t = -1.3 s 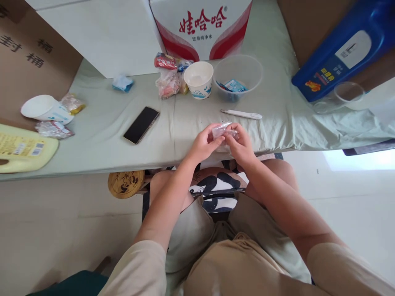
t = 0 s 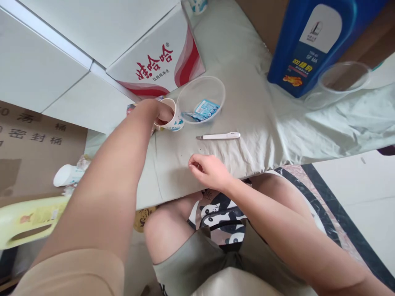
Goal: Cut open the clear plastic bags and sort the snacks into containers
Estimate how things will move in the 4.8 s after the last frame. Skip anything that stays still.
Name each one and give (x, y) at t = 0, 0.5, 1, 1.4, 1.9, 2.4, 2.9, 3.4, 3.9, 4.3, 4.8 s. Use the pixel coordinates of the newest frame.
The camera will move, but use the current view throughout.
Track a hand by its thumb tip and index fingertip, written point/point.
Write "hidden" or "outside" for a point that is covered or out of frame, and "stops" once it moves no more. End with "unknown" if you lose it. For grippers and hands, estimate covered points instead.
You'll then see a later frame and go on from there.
clear plastic bag with pink-red snack: (134, 114) (136, 113) (131, 134) (126, 155) (174, 163) (180, 161) (183, 160) (182, 170) (191, 181) (190, 178) (189, 177)
white utility knife: (220, 136) (220, 136) (220, 136) (220, 136) (216, 141) (202, 149) (229, 145) (233, 146) stops
right hand: (192, 168)/(190, 171) (190, 170)/(189, 173) (187, 175)/(186, 177) (192, 175)/(192, 177) (225, 148)/(219, 136) (211, 154)/(209, 150) (238, 147)/(237, 138) (203, 181)/(195, 164) (203, 180)/(191, 174) (205, 179)/(194, 175) (205, 180)/(198, 180)

